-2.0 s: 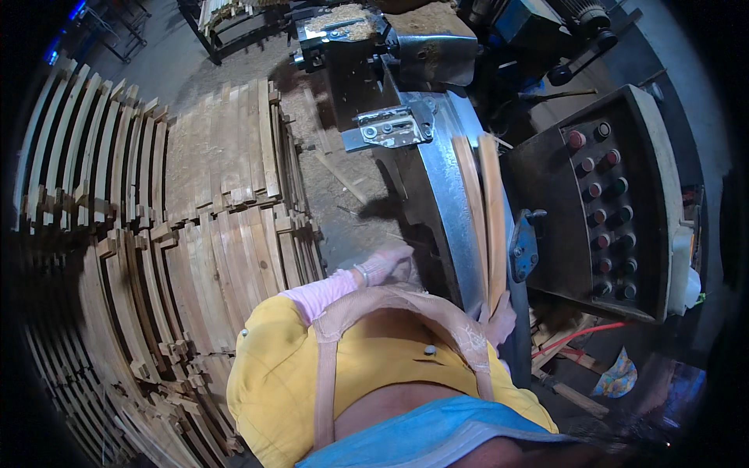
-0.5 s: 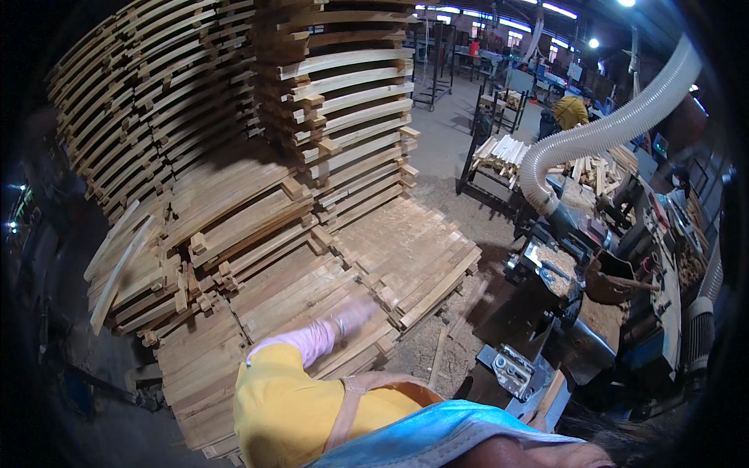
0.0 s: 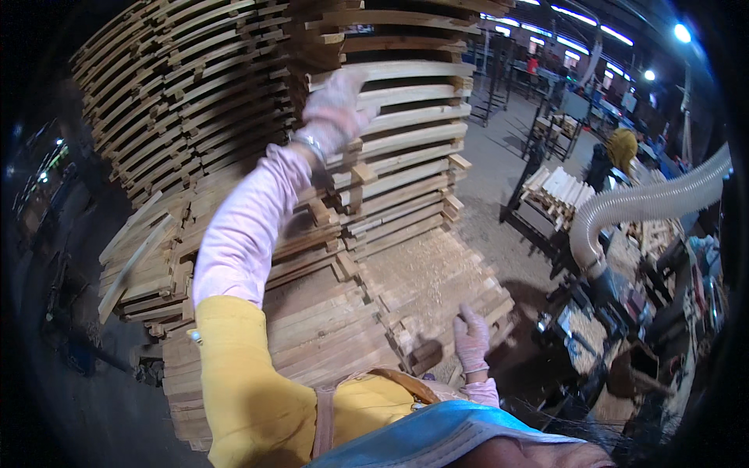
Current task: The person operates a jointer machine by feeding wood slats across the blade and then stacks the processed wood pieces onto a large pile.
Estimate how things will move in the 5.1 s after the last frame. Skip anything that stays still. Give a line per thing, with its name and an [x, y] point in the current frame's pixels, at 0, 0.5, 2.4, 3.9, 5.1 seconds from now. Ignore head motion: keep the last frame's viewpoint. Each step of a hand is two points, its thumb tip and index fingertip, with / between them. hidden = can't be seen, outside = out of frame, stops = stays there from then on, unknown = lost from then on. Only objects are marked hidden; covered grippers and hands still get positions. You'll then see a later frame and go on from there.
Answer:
left hand: [376, 106]/[362, 74] outside outside outside outside
right hand: [458, 322]/[463, 309] [452, 279]/[450, 272] outside outside outside

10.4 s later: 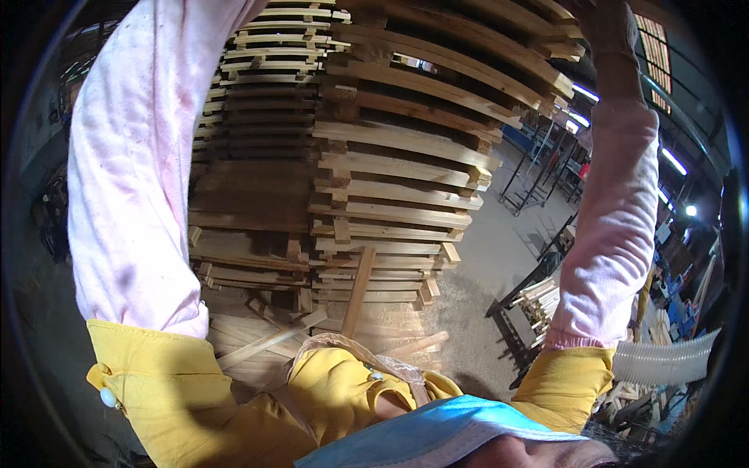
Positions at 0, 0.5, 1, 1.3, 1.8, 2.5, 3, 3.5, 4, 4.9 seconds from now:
bundle of curved wooden slats: [491, 14] [505, 82] [504, 236] [280, 281] [239, 339] [268, 348] stops
curved wooden slat: hidden hidden hidden [219, 392] [118, 240] [112, 235] [118, 235] [149, 419] hidden outside
curved wooden slat: hidden hidden hidden hidden hidden [173, 357] [173, 357] [173, 357] [190, 386] outside

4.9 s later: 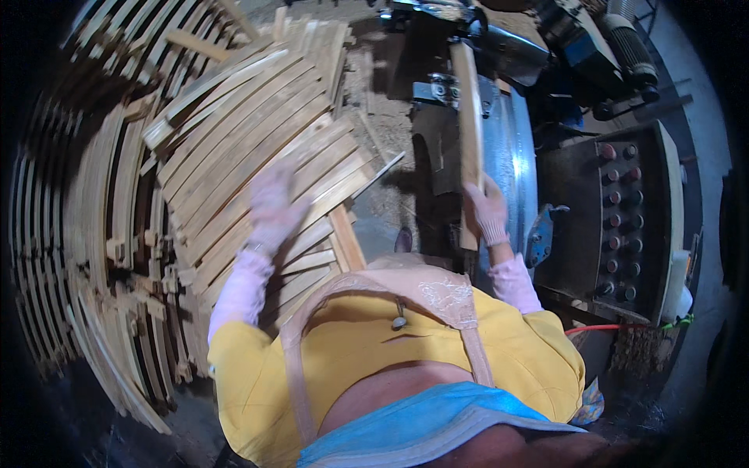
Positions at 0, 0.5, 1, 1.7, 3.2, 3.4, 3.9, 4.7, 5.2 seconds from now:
curved wooden slat: [469, 140] [505, 107] [502, 90] hidden hidden hidden hidden hidden hidden
curved wooden slat: [293, 205] [297, 165] [509, 166] [509, 117] hidden hidden hidden hidden hidden
curved wooden slat: hidden [300, 214] [300, 214] [399, 133] [508, 159] [500, 104] [506, 147] [501, 94] hidden
curved wooden slat: hidden hidden hidden [298, 234] [297, 207] [321, 142] [302, 153] [506, 181] [507, 140]
curved wooden slat: hidden hidden hidden hidden [297, 191] [297, 191] [297, 191] [291, 193] [389, 133]
left hand: [310, 198]/[290, 164] [275, 191]/[264, 185] [327, 165]/[318, 144] [399, 141]/[394, 129] [274, 234]/[265, 214] [291, 192]/[279, 184] [290, 166]/[284, 168] [284, 208]/[276, 187] [389, 121]/[383, 117]
right hand: [469, 185]/[474, 172] [493, 116]/[494, 114] [493, 196]/[504, 183] [403, 158]/[393, 144] [500, 195]/[503, 189] [494, 118]/[494, 115] [488, 208]/[496, 198] [498, 244]/[506, 236] [433, 144]/[430, 128]

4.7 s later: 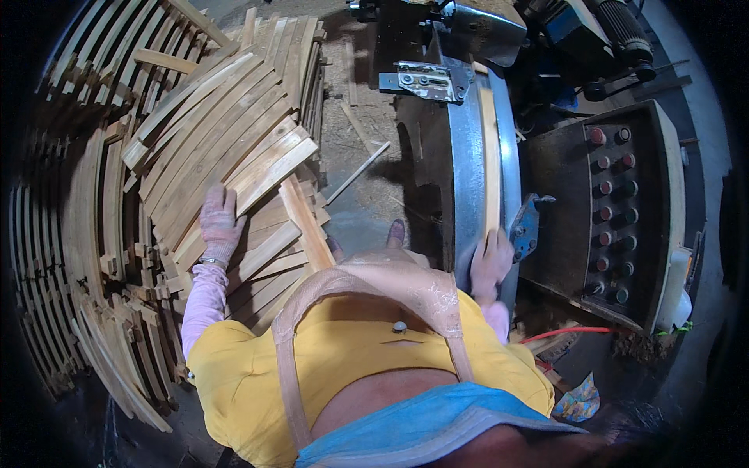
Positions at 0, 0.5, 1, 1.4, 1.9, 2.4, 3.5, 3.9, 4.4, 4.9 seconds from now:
curved wooden slat: [490, 166] [486, 119] [486, 119] hidden hidden hidden hidden hidden hidden hidden
curved wooden slat: [248, 197] [328, 124] [492, 158] [484, 91] [479, 77] hidden hidden hidden hidden hidden
curved wooden slat: [240, 185] [240, 185] [241, 185] [248, 133] [429, 98] hidden [483, 96] hidden hidden hidden
curved wooden slat: hidden hidden [222, 172] [222, 172] [222, 172] [221, 171] [505, 79] [487, 142] [488, 117] [488, 86]
curved wooden slat: hidden hidden hidden hidden hidden hidden [216, 157] [216, 157] [224, 136] [387, 70]
left hand: [246, 211]/[237, 191] [334, 109]/[332, 106] [219, 207]/[220, 184] [231, 189]/[220, 170] [304, 140]/[291, 119] [228, 171]/[219, 153] [374, 144]/[358, 127] [232, 166]/[228, 136] [215, 173]/[200, 147] [411, 104]/[404, 98]
right hand: [484, 238]/[493, 228] [399, 130]/[395, 112] [489, 208]/[502, 192] [481, 117]/[486, 109] [436, 172]/[439, 156] [404, 133]/[408, 108] [491, 153]/[512, 142] [484, 213]/[502, 199] [481, 165]/[488, 152] [408, 188]/[429, 152]

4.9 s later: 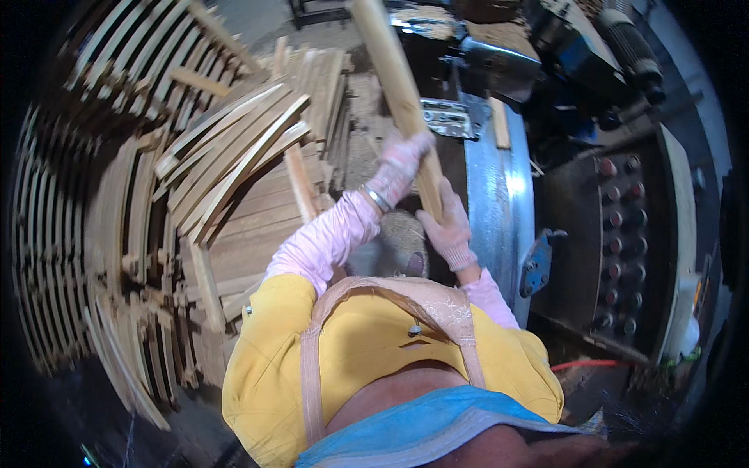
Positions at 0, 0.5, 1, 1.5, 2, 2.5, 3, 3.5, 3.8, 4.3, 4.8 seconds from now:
curved wooden slat: [406, 108] [536, 138] [502, 175] [501, 152] [487, 121] hidden hidden hidden hidden hidden hidden
curved wooden slat: [228, 154] [228, 154] [231, 151] [245, 186] [314, 135] [507, 173] [498, 134] hidden hidden hidden hidden
curved wooden slat: hidden hidden [216, 118] [216, 118] [216, 118] [217, 119] [228, 116] [312, 125] [505, 168] [500, 126] [494, 112]
curved wooden slat: hidden hidden hidden hidden hidden hidden hidden [207, 125] [225, 129] [239, 151] [228, 174]
left hand: [427, 141]/[422, 135] [388, 178]/[382, 167] [256, 120]/[239, 116] [259, 176]/[243, 172] [310, 92]/[297, 92] [235, 127]/[215, 117] [230, 131]/[219, 132] [283, 132]/[276, 114] [239, 117]/[221, 115] [238, 159]/[223, 162] [237, 191]/[224, 179]
right hand: [424, 222]/[445, 188] [508, 220]/[528, 211] [498, 258]/[514, 245] [502, 202]/[511, 192] [335, 176]/[329, 163] [508, 229]/[524, 212] [470, 169]/[477, 154] [378, 152]/[375, 127] [505, 233]/[519, 217] [504, 150]/[509, 145] [415, 166]/[417, 155]

